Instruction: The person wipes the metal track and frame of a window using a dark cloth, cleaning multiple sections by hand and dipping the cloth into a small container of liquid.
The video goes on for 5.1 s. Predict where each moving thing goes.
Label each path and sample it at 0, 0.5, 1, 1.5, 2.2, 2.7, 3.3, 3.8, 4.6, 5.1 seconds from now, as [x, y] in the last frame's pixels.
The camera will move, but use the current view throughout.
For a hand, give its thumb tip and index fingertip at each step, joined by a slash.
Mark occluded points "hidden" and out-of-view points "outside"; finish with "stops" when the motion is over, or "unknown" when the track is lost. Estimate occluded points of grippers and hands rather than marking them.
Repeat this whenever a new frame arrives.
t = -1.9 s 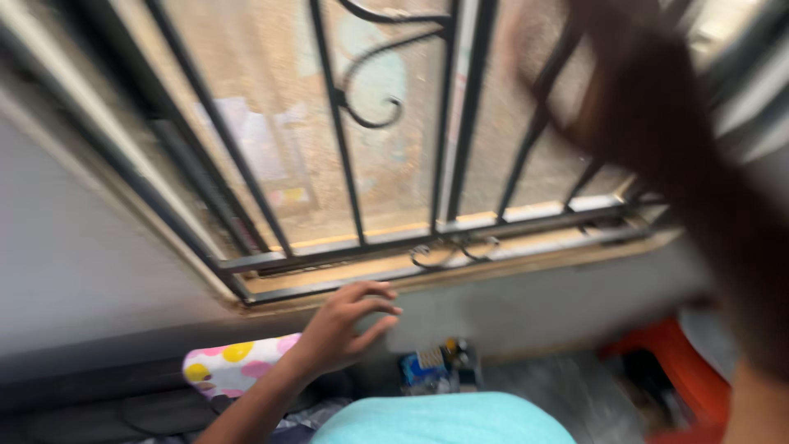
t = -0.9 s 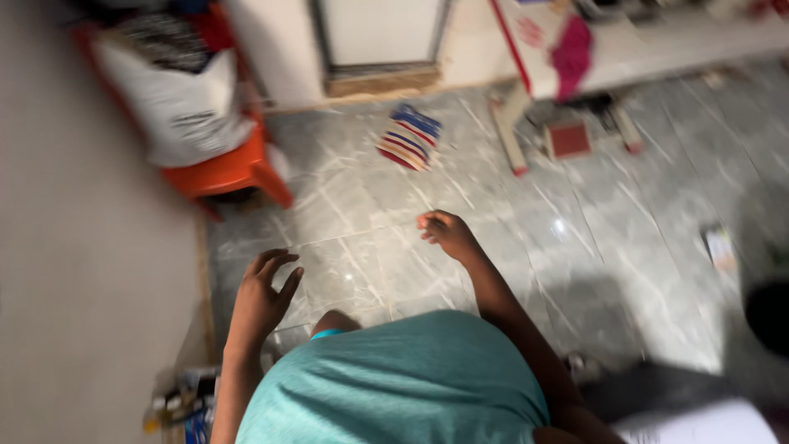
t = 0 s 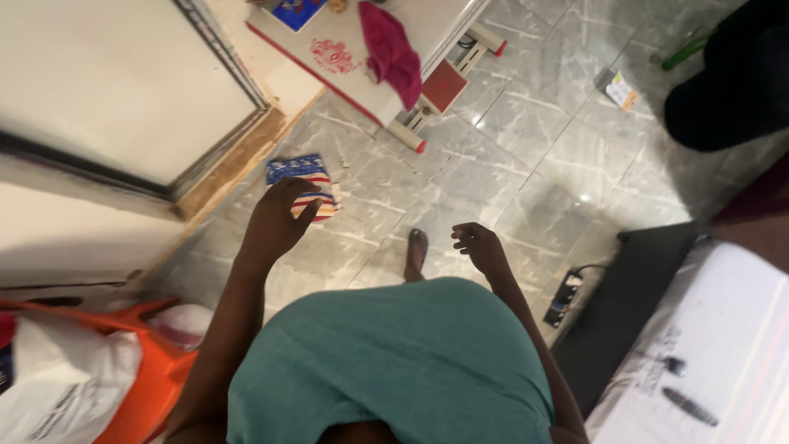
dark cleaning cloth: hidden outside outside outside outside outside outside outside [394, 33] outside
clear plastic container: hidden outside outside outside [404, 32] [406, 26] stops
magenta towel: [391, 53] [391, 53] [391, 53] [376, 55] [350, 63] stops
left hand: [314, 208]/[315, 195] [353, 84]/[347, 76] [381, 60]/[359, 53] [371, 57]/[368, 68] [356, 60]/[344, 60] [364, 71]/[358, 70] [386, 2]/outside outside [394, 28]/[389, 20] [408, 6]/outside
right hand: [458, 236]/[454, 233] [457, 54]/[450, 60] outside outside/[412, 0] [424, 13]/[419, 21] [422, 4]/[419, 8] outside outside [401, 46]/[400, 39] outside

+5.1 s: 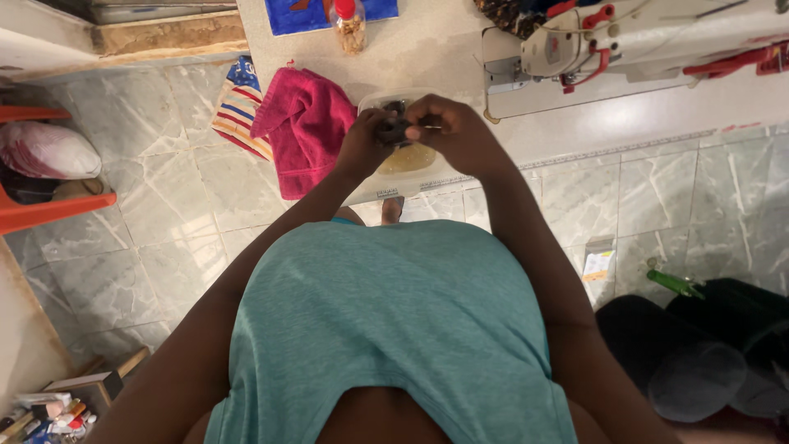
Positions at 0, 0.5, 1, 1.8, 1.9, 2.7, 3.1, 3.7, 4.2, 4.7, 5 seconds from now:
dark cleaning cloth: [394, 126] [400, 139] [397, 137] [395, 129] [393, 129] [404, 129] [405, 149] [140, 393] outside outside outside
left hand: [395, 147]/[393, 115] [384, 147]/[391, 122] [388, 155]/[375, 110] [387, 153]/[365, 118] [371, 147]/[352, 122] [363, 158]/[362, 144] [330, 200]/[324, 189] [203, 353]/[199, 348] outside outside outside
right hand: [407, 135]/[409, 123] [408, 171]/[418, 119] [414, 147]/[409, 119] [389, 140]/[381, 113] [386, 136]/[380, 112] [391, 121]/[396, 121] [402, 140]/[409, 113] [174, 319]/[159, 305] outside outside outside

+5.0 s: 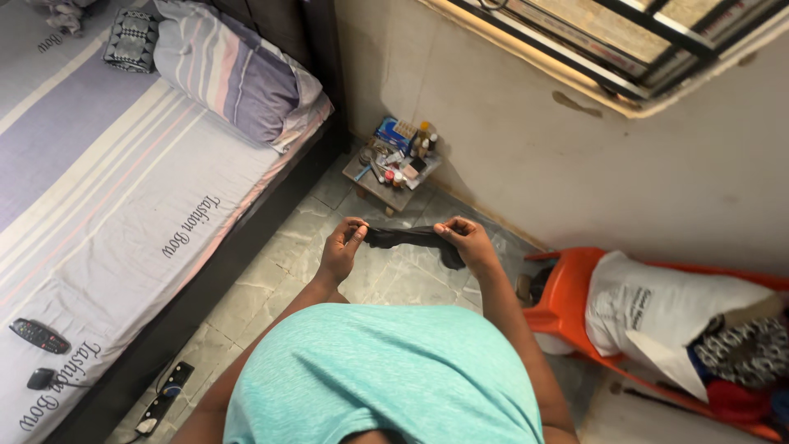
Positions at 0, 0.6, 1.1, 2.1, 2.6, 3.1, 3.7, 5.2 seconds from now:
dark cleaning cloth: [409, 239] [333, 132] [349, 50] outside outside outside outside outside
left hand: [363, 230]/[365, 228] [318, 89]/[325, 91] [314, 15]/[322, 14] outside outside outside outside outside
right hand: [436, 230]/[438, 234] [357, 145]/[358, 138] [364, 79]/[367, 63] outside outside outside outside outside

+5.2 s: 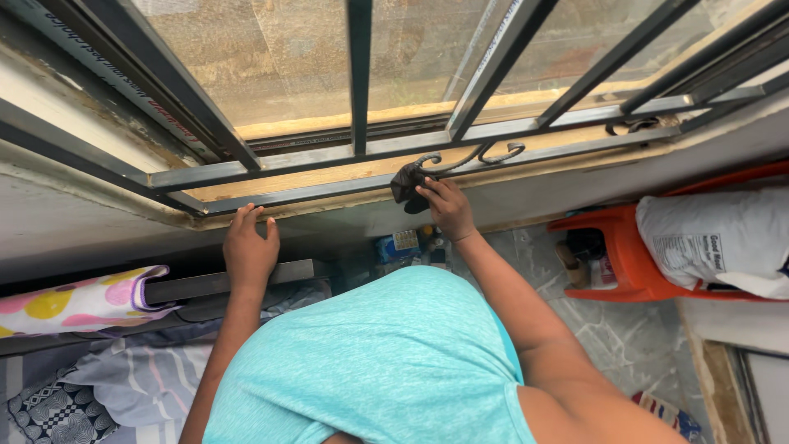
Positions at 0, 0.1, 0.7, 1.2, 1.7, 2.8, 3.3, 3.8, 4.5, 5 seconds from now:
dark cleaning cloth: [409, 186] [415, 191] [431, 167] [412, 182] [420, 174] [429, 168] [443, 170] [431, 168] [461, 175] [438, 166]
left hand: [272, 220]/[261, 211] [271, 220]/[261, 210] [273, 219]/[264, 211] [268, 219]/[262, 213] [420, 200]/[408, 177] [414, 171]/[421, 159] [437, 167]/[455, 151] [414, 176]/[418, 164] [445, 205]/[443, 199] [426, 168]/[418, 163]
right hand: [428, 195]/[418, 186] [439, 202]/[429, 190] [422, 180]/[427, 167] [418, 179]/[432, 168] [425, 170]/[424, 168] [458, 166]/[454, 157] [453, 174]/[448, 167] [461, 179]/[456, 171] [465, 177]/[470, 167] [453, 191]/[441, 167]

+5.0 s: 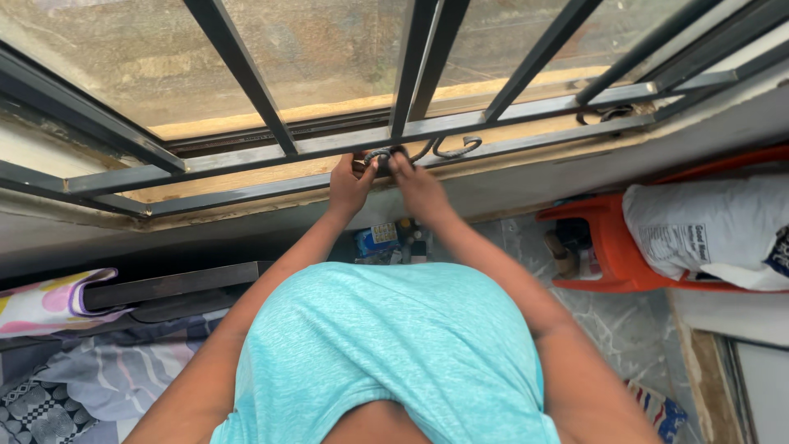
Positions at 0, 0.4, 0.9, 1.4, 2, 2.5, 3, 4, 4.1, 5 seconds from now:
dark cleaning cloth: [392, 160] [434, 146] [423, 170] [428, 161] [424, 161] [426, 178] [433, 186] [417, 189] [417, 187] [426, 186]
right hand: [409, 187]/[396, 162] [439, 160]/[427, 140] [441, 187]/[437, 163] [428, 153]/[440, 147] [431, 157]/[445, 151] [445, 162]/[453, 160] [434, 168]/[445, 168] [425, 161]/[437, 163] [430, 157]/[442, 160] [460, 152]/[469, 153]

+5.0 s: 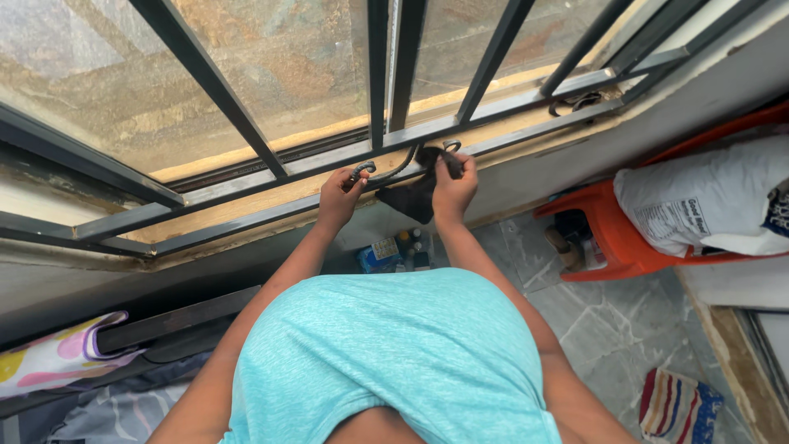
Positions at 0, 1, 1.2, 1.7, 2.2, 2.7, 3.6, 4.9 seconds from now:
dark cleaning cloth: [413, 192] [406, 197] [397, 208] [446, 178] [451, 155] [437, 182] [447, 177] [443, 192]
right hand: [440, 156]/[449, 157] [425, 149]/[421, 149] [425, 171]/[424, 146] [444, 168]/[434, 150] [467, 161]/[454, 152] [436, 158]/[435, 142] [440, 149]/[443, 139] [456, 171]/[457, 152]

